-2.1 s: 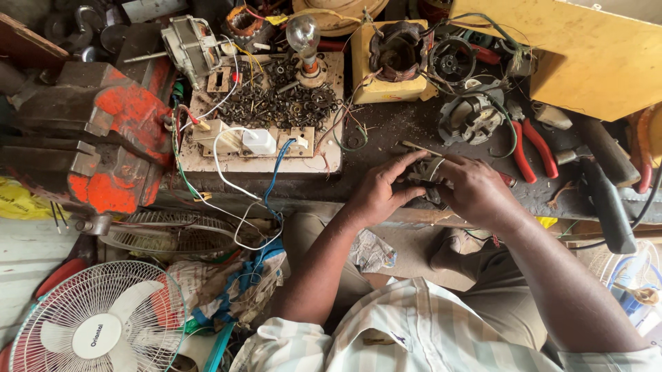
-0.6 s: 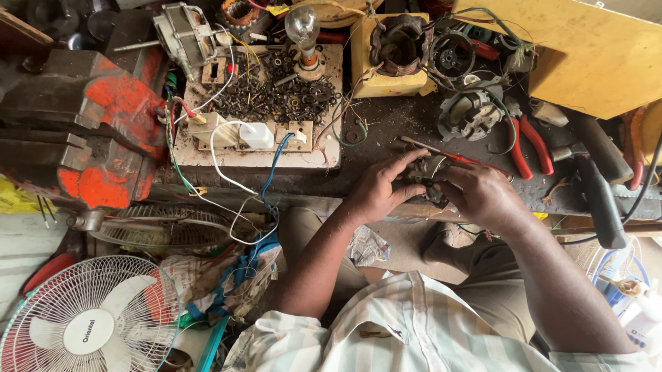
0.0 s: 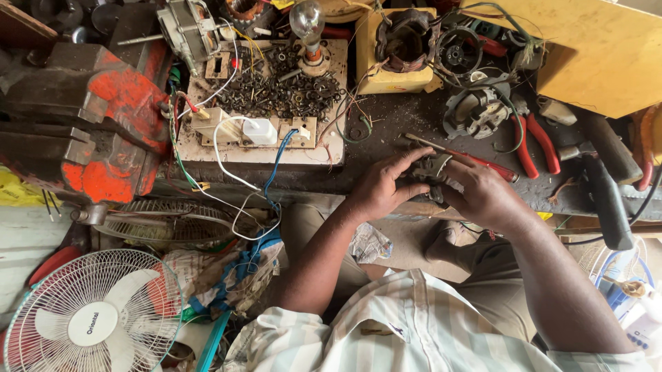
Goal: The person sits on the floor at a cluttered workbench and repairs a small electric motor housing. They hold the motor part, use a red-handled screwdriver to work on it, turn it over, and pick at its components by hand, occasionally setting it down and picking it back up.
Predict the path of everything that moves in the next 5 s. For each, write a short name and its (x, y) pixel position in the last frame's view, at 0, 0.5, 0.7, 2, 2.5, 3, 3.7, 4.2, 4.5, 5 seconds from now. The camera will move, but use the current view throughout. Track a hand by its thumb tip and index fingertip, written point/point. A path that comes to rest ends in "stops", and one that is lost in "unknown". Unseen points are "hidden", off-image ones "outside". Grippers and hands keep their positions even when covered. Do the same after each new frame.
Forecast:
small metal motor housing: (431, 174) (431, 173) (433, 173) (418, 166) (410, 168) stops
left hand: (427, 192)/(430, 147) (427, 190)/(429, 146) (428, 191)/(429, 146) (420, 182)/(416, 142) (409, 182)/(401, 151) (405, 179)/(398, 154) (407, 180)/(395, 152) stops
right hand: (441, 193)/(441, 176) (440, 187)/(438, 178) (440, 189)/(442, 177) (425, 184)/(433, 180) (419, 183)/(424, 170) stops

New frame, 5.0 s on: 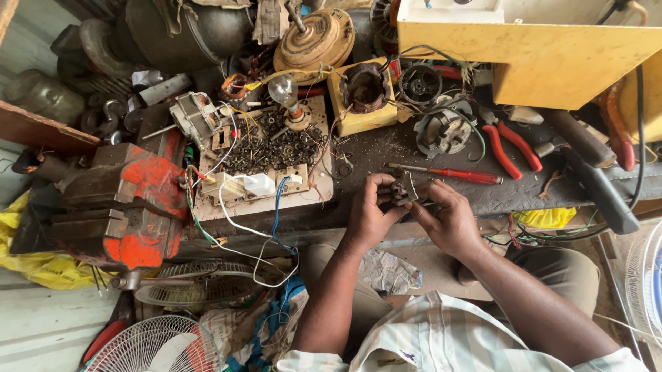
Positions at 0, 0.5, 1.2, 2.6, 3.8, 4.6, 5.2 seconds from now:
small metal motor housing: (400, 191) (400, 192) (403, 192) (403, 190) (406, 191) (394, 176) (394, 178)
left hand: (410, 205)/(392, 182) (412, 205)/(394, 182) (413, 206)/(395, 183) (413, 205)/(395, 182) (412, 206)/(396, 183) (391, 191)/(367, 167) (385, 185)/(375, 158)
right hand: (410, 206)/(414, 196) (413, 206)/(415, 194) (414, 207)/(418, 195) (411, 208)/(416, 195) (418, 211)/(419, 197) (459, 201)/(464, 195) (445, 191)/(449, 179)

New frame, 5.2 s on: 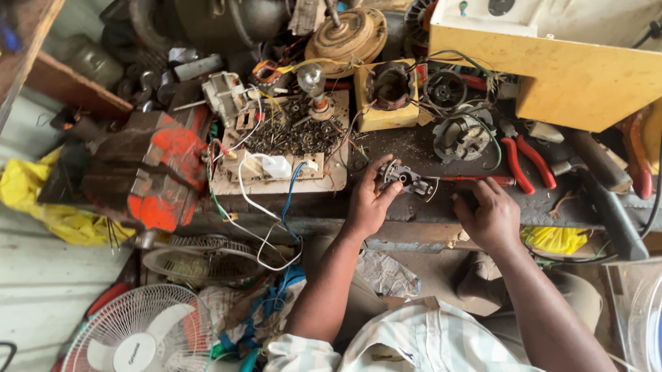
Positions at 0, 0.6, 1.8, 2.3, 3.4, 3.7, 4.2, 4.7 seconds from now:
small metal motor housing: (408, 180) (408, 174) (429, 181) (433, 183) (428, 220) (422, 210) (412, 194) (420, 197)
red-handled screwdriver: (462, 179) (462, 179) (462, 179) (462, 179) (462, 179) (462, 179) (485, 197) (480, 245)
left hand: (398, 185)/(391, 157) (401, 172)/(396, 145) (424, 175)/(419, 148) (430, 173)/(423, 146) (418, 217)/(417, 192) (414, 210)/(417, 186) (404, 194)/(405, 169) (422, 213)/(408, 170)
right hand: (457, 198)/(463, 187) (456, 188)/(461, 183) (465, 187)/(467, 171) (463, 185)/(464, 172) (485, 220)/(496, 211) (483, 207)/(499, 191) (494, 217)/(518, 209) (501, 280)/(544, 281)

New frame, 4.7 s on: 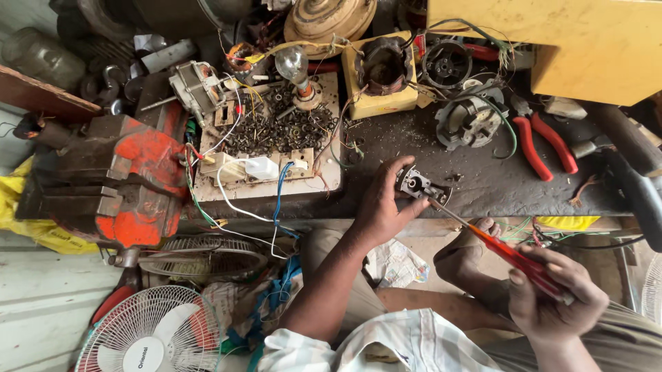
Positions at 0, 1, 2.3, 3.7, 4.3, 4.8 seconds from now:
red-handled screwdriver: (492, 243) (482, 235) (485, 226) stops
right hand: (515, 273)/(563, 274) (498, 253)/(532, 251) (496, 239)/(521, 236) (500, 244)/(514, 229) (500, 241)/(516, 215) (493, 249)/(521, 213)

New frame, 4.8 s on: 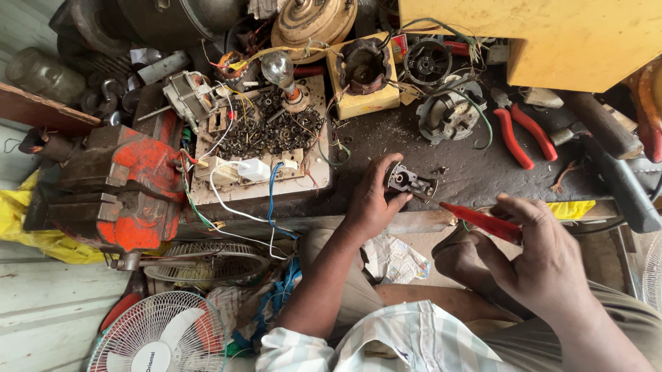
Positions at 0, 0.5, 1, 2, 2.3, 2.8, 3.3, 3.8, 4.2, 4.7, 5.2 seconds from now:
left hand: (410, 196)/(398, 154) (409, 196)/(397, 154) (410, 196)/(397, 154) (411, 196)/(400, 153) (412, 196)/(401, 153) (412, 195)/(401, 152) (413, 195)/(390, 142) stops
right hand: (478, 238)/(501, 202) (487, 235)/(505, 206) (482, 228)/(503, 205) (492, 224)/(511, 205) (489, 234)/(508, 209) (493, 231)/(509, 209) (492, 229)/(509, 207) (490, 241)/(511, 206) (493, 232)/(515, 204) (493, 228)/(511, 204) (490, 235)/(515, 203)

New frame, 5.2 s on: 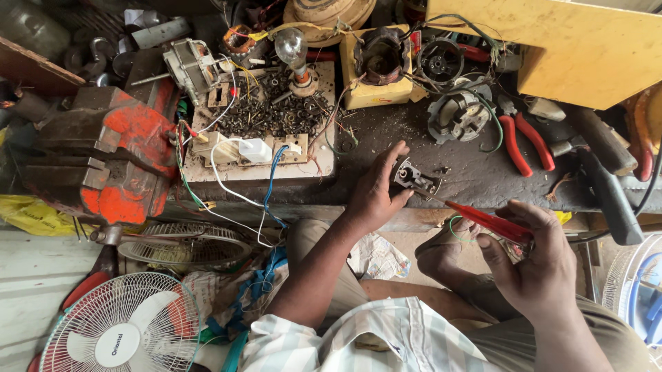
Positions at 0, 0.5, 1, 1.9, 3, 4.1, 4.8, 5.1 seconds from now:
red-handled screwdriver: (472, 214) (471, 217) (471, 217) (473, 217) (474, 219) (464, 155) (462, 172) (462, 172)
right hand: (487, 237)/(515, 208) (497, 244)/(512, 215) (496, 241)/(517, 213) (490, 242)/(523, 210) (500, 244)/(516, 220) (486, 174)/(492, 166) (418, 196)/(414, 183) (429, 197)/(422, 183)

